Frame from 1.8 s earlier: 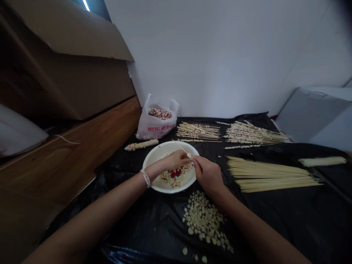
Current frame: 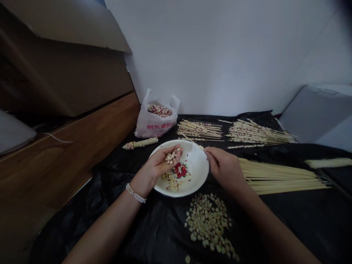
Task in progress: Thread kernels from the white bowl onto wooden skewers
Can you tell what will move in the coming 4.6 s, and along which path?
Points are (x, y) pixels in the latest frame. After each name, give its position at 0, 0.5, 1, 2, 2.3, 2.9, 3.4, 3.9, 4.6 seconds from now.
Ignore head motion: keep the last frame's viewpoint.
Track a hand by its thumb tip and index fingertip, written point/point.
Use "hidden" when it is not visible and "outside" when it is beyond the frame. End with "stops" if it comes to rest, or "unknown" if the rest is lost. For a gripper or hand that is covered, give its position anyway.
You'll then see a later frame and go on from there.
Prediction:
wooden skewer: (202, 148) (200, 156) (199, 156) (198, 156) (198, 156) (198, 156) (197, 157) (195, 159) (192, 163)
handful of corn kernels: (171, 156) (166, 159) (164, 159) (165, 160) (165, 161) (166, 160) (165, 160) (169, 164) (174, 171)
left hand: (178, 149)/(180, 147) (171, 147)/(173, 147) (170, 150)/(169, 141) (172, 149)/(171, 145) (171, 149)/(171, 143) stops
right hand: (207, 154)/(201, 153) (204, 159)/(201, 159) (203, 160)/(200, 159) (203, 161)/(200, 159) (204, 161)/(201, 159) (203, 160)/(200, 158) (204, 161)/(200, 159) (200, 164)/(197, 161) (196, 166)/(193, 165)

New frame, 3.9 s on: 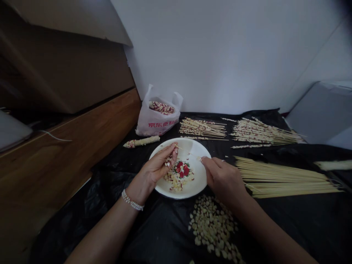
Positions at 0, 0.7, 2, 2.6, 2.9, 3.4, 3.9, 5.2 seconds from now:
handful of corn kernels: (172, 164) (178, 172) (171, 164) (170, 163) (170, 162) stops

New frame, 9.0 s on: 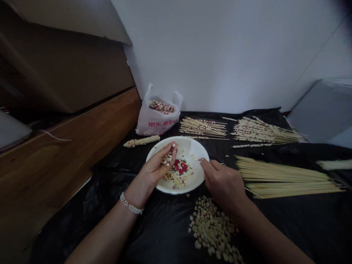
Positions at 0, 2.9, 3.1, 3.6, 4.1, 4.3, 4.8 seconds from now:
handful of corn kernels: (167, 159) (169, 162) (170, 163) (176, 168) (168, 159) (168, 158) (167, 162)
left hand: (172, 149)/(170, 140) (174, 149)/(174, 144) (176, 150)/(175, 145) (184, 157)/(184, 152) (169, 150)/(175, 146) (165, 149)/(176, 146) (172, 153)/(173, 144)
right hand: (205, 168)/(201, 162) (205, 170)/(199, 163) (204, 170)/(198, 163) (199, 169)/(195, 162) (200, 169)/(196, 170) (199, 171)/(195, 170) (202, 168)/(198, 165)

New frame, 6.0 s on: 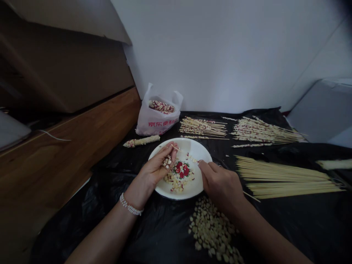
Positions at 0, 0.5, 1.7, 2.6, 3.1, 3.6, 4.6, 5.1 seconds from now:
handful of corn kernels: (167, 161) hidden (168, 162) (166, 161) (173, 169) (169, 160) (168, 162) (167, 163)

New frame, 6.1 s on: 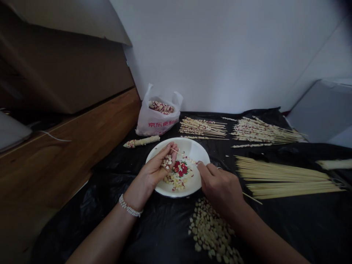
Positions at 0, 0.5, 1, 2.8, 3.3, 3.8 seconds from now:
wooden skewer: (196, 163) (196, 164) (196, 164) (192, 162) (189, 172) (187, 174)
handful of corn kernels: (167, 162) (167, 162) (167, 164) (175, 167) (168, 159) (162, 151)
left hand: (171, 149)/(170, 142) (170, 149)/(170, 142) (171, 149)/(172, 142) (178, 152)/(180, 146) unknown
right hand: (203, 171)/(198, 163) (202, 172)/(198, 164) (201, 172)/(198, 164) (199, 170)/(194, 162) (198, 182)/(194, 183) (192, 181)/(191, 183)

